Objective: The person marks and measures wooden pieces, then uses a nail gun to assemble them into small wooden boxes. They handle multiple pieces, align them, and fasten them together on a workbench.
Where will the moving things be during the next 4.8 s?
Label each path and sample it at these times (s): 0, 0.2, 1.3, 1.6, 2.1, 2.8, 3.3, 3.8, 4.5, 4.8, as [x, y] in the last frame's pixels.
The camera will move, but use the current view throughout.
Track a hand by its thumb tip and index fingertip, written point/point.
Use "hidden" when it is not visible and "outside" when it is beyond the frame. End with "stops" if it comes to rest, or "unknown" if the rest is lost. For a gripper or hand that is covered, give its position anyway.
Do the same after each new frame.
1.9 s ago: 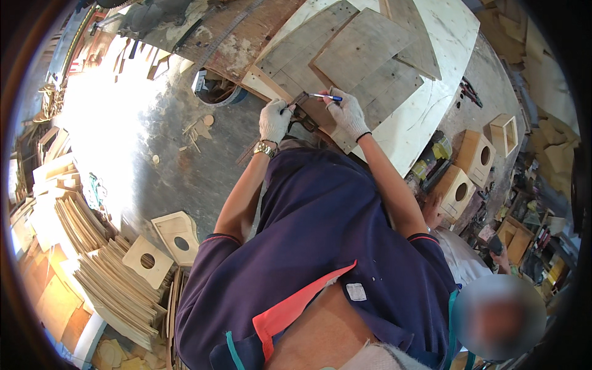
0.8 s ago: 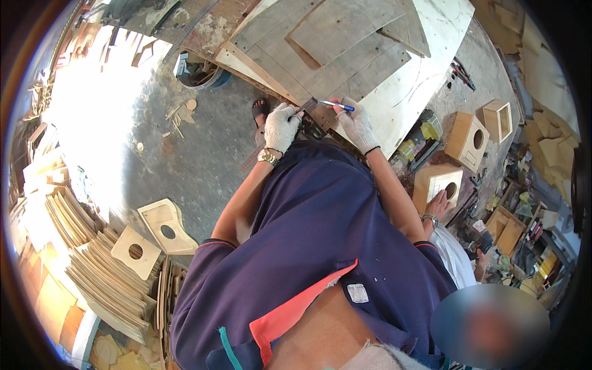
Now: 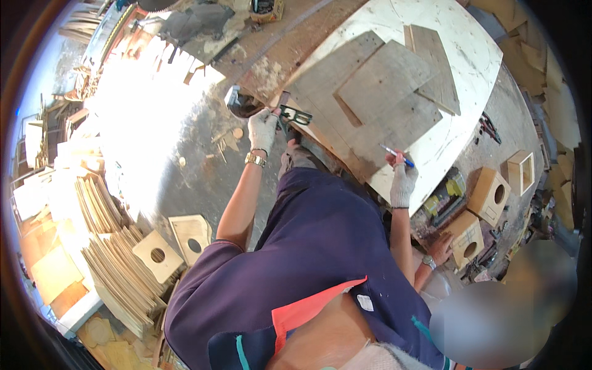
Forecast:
blue and white pen: [399, 156] [387, 143] [330, 78] [334, 82] hidden hidden hidden hidden hidden hidden
small combination square: [289, 112] [275, 67] [279, 40] stops
small yellow nail gun: [444, 196] [444, 196] [444, 196] [444, 196] [444, 196] [444, 196] [442, 192] [454, 194] [198, 220] [190, 235]
thin air hose with metal coupler: hidden hidden [389, 240] [389, 240] [389, 240] [389, 240] [389, 240] [389, 240] [264, 224] [257, 231]
left hand: [279, 111]/[279, 112] [264, 61]/[263, 63] [308, 77]/[311, 79] [313, 76]/[317, 70] [294, 84]/[303, 72] [303, 100]/[316, 91] [330, 138]/[337, 125] [292, 158]/[296, 139] [215, 201]/[221, 207] [206, 221]/[209, 224]
right hand: [400, 153]/[394, 151] [392, 141]/[385, 140] [333, 71]/[330, 76] [344, 77]/[336, 81] [497, 230]/[497, 214] [514, 238]/[514, 240] [420, 202]/[424, 207] [439, 208]/[449, 210] [227, 249]/[223, 240] [212, 243]/[214, 238]

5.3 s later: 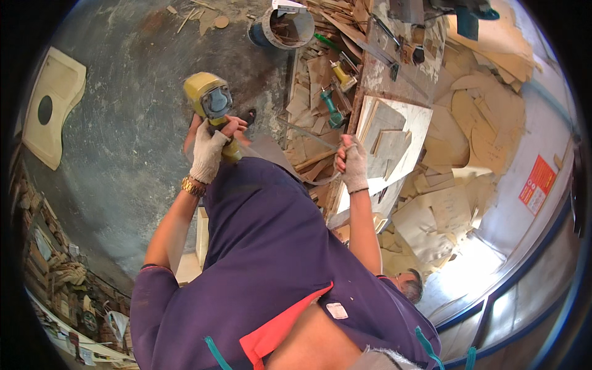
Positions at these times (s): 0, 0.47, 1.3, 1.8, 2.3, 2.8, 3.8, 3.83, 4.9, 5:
small yellow nail gun: [213, 109] [260, 102] [314, 149] [322, 150] [331, 150] stops
thin air hose with metal coupler: [331, 176] [357, 183] [365, 164] [360, 164] hidden hidden hidden hidden hidden hidden
left hand: [234, 120]/[233, 120] [261, 132]/[257, 115] [304, 155]/[311, 152] [315, 155]/[317, 151] [274, 131]/[267, 120] [168, 207]/[165, 205] [119, 247]/[123, 234] [117, 251]/[120, 239] [48, 312]/[53, 311] [48, 310]/[53, 310]
right hand: [349, 137]/[342, 138] [367, 145]/[363, 150] [372, 146]/[365, 155] [370, 146]/[363, 155] [363, 128]/[360, 136] [213, 33]/[208, 44] [51, 159]/[49, 154] [55, 157]/[53, 154] [71, 208]/[71, 207] [72, 212]/[72, 211]

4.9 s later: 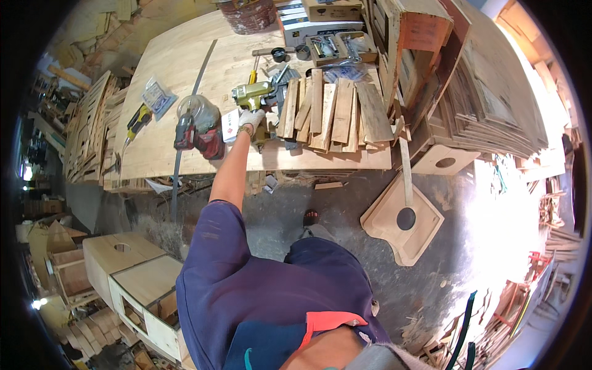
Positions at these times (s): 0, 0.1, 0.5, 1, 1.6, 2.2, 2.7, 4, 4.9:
large olive-yellow nail gun: [255, 104] [256, 103] [253, 96] [265, 105] [464, 349] outside hidden outside outside
left hand: [264, 113]/[251, 113] [264, 115]/[251, 115] [261, 93]/[264, 96] [276, 89]/[275, 93] [451, 323]/[449, 319] outside outside outside outside
right hand: [369, 303]/[369, 303] [367, 304]/[367, 303] [359, 310]/[361, 310] [362, 309]/[364, 310] [409, 361]/[419, 359] outside outside outside outside

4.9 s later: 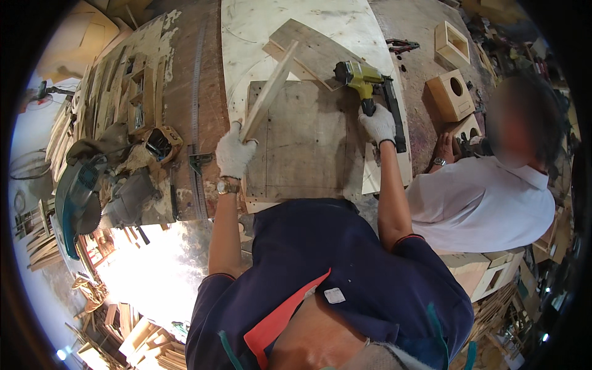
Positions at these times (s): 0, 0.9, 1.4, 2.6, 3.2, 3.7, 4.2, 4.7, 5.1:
medium plywood panel: [269, 91] [251, 133] [228, 124] [323, 189] [307, 188] [317, 183] [316, 184] [316, 182] [315, 177]
large gray marked plywood panel: [302, 141] [306, 145] [280, 153] [297, 171] [287, 164] [294, 159] stops
left hand: [249, 140]/[240, 124] [249, 174]/[243, 168] [214, 157]/[212, 146] [274, 194]/[284, 173] [249, 198]/[249, 180] [258, 198]/[257, 189] [256, 198]/[256, 188] [254, 197]/[256, 187] [250, 203]/[239, 188]
right hand: [360, 113]/[370, 113] [336, 183]/[351, 179] [290, 198]/[305, 198] [326, 218]/[337, 216] [344, 185]/[349, 176] [350, 181]/[354, 173] [348, 182]/[351, 174] stops

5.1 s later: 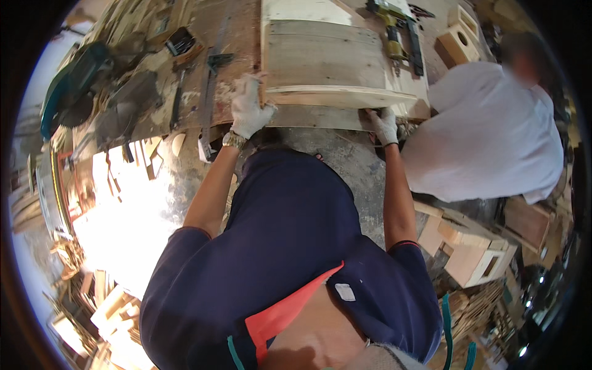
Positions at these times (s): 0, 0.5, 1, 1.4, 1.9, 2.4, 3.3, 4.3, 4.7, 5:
large olive-yellow nail gun: [394, 28] [394, 28] [394, 28] [394, 28] [394, 28] [394, 28] [394, 28] [445, 138] [366, 204] [344, 183]
thin air hose with metal coupler: [399, 74] [399, 74] [399, 74] [399, 74] [399, 74] [399, 74] [399, 74] [355, 208] [333, 255] [313, 234]
medium plywood panel: [338, 96] [344, 96] [351, 93] [349, 93] [344, 101] [343, 102] [344, 124] [343, 115] [328, 91] [314, 69]
large gray marked plywood panel: [324, 72] [328, 70] [328, 70] [329, 71] [331, 77] [332, 84] [339, 94] stops
left hand: [272, 95]/[264, 75] [332, 100]/[330, 82] [325, 99]/[324, 80] [320, 99]/[318, 77] [314, 104]/[312, 83] [313, 105]/[313, 84] [320, 125]/[316, 116] [316, 119]/[310, 108] [306, 103]/[309, 89] [294, 93]/[294, 75]
right hand: [368, 109]/[373, 102] [367, 111]/[370, 104] [370, 113]/[374, 104] [370, 115]/[371, 120] [366, 125]/[363, 126] [327, 129]/[319, 129] [415, 72]/[421, 69] [437, 141]/[447, 135] [360, 212]/[369, 206] [352, 196]/[347, 180]

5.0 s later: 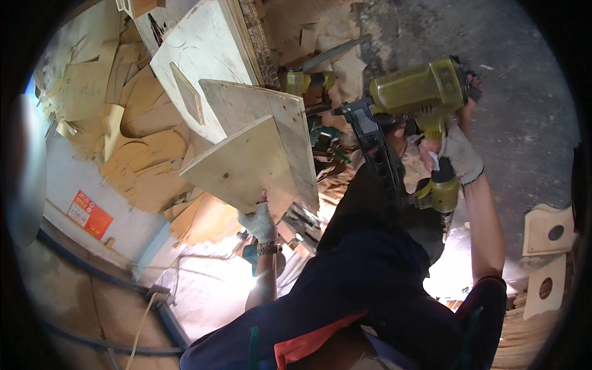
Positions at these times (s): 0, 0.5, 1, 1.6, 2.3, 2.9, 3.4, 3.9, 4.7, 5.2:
large olive-yellow nail gun: [416, 120] [344, 108] [337, 112] [341, 111] [341, 123] [344, 134] [342, 134] [345, 142] [347, 153] [398, 175]
thin air hose with metal coupler: [445, 229] [417, 182] [416, 175] [419, 180] [426, 184] [427, 192] [424, 185] [427, 189] [420, 202] [433, 273]
medium plywood panel: [244, 168] [223, 200] [223, 202] [227, 190] [227, 188] [225, 182] [223, 182] [222, 181] [220, 179] [228, 163]
left hand: [263, 191]/[250, 190] [250, 214]/[232, 216] [252, 215]/[234, 220] [256, 207]/[243, 209] [255, 204]/[239, 206] [254, 200]/[238, 200] [253, 200]/[238, 200] [252, 200]/[236, 198] [253, 198]/[239, 199] [240, 204]/[241, 202]
right hand: [424, 142]/[409, 117] [361, 109]/[337, 107] [349, 108]/[329, 117] [356, 111]/[338, 114] [354, 122]/[342, 130] [353, 135]/[339, 145] [354, 130]/[340, 141] [354, 135]/[344, 151] [354, 148]/[340, 165] [400, 174]/[387, 175]

